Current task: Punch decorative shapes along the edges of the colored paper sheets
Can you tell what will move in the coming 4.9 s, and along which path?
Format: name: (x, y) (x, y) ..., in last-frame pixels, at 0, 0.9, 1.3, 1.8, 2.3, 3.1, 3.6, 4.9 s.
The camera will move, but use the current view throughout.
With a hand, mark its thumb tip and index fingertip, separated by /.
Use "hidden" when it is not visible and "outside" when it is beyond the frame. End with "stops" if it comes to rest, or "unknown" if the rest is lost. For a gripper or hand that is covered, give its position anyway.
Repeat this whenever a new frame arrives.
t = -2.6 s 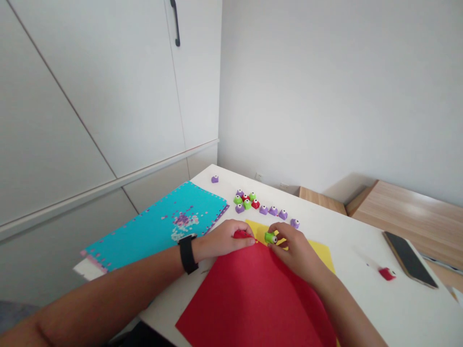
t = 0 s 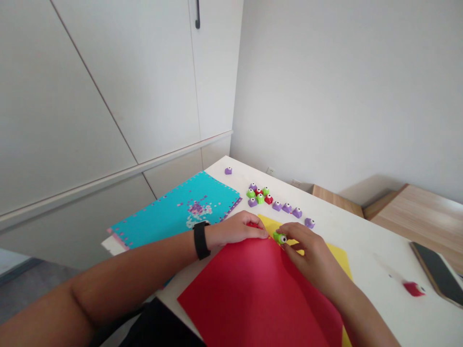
right hand: (289, 245)/(276, 235) (285, 241)/(279, 234) (282, 242)/(279, 234) (279, 246)/(276, 237) (277, 247)/(277, 238) (275, 248)/(275, 232) (273, 249)/(272, 239) (273, 242)/(271, 229)

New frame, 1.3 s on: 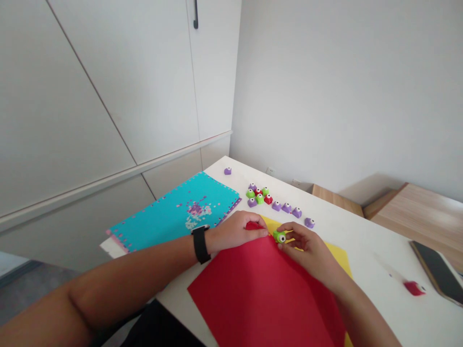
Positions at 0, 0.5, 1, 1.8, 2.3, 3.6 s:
right hand: (282, 243)/(279, 234) (279, 247)/(276, 237) (278, 248)/(277, 239) (275, 249)/(275, 233) (273, 250)/(272, 239) (273, 243)/(271, 229)

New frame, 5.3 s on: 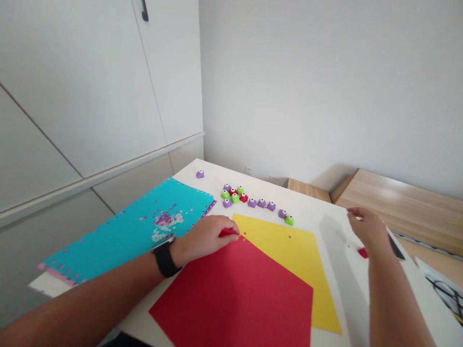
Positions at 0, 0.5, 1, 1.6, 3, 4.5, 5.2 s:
red craft punch: (363, 253) (367, 252) (325, 204) (255, 220) (242, 233) (240, 239) (241, 241)
right hand: (349, 215)/(347, 212) (365, 251)/(367, 247) (328, 208)/(325, 201) (267, 219)/(263, 216) (253, 240)/(244, 228) (246, 246)/(245, 235) (247, 250)/(246, 244)

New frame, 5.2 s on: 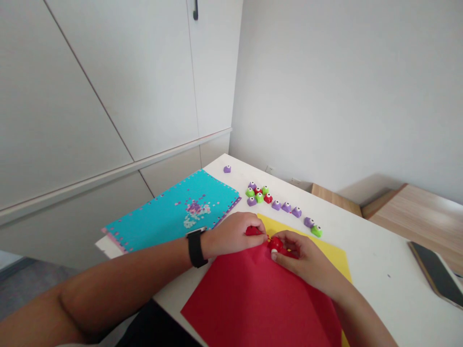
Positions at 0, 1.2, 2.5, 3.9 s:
right hand: (274, 253)/(273, 248) (275, 247)/(271, 247) (270, 251)/(269, 244) (275, 247)/(270, 236)

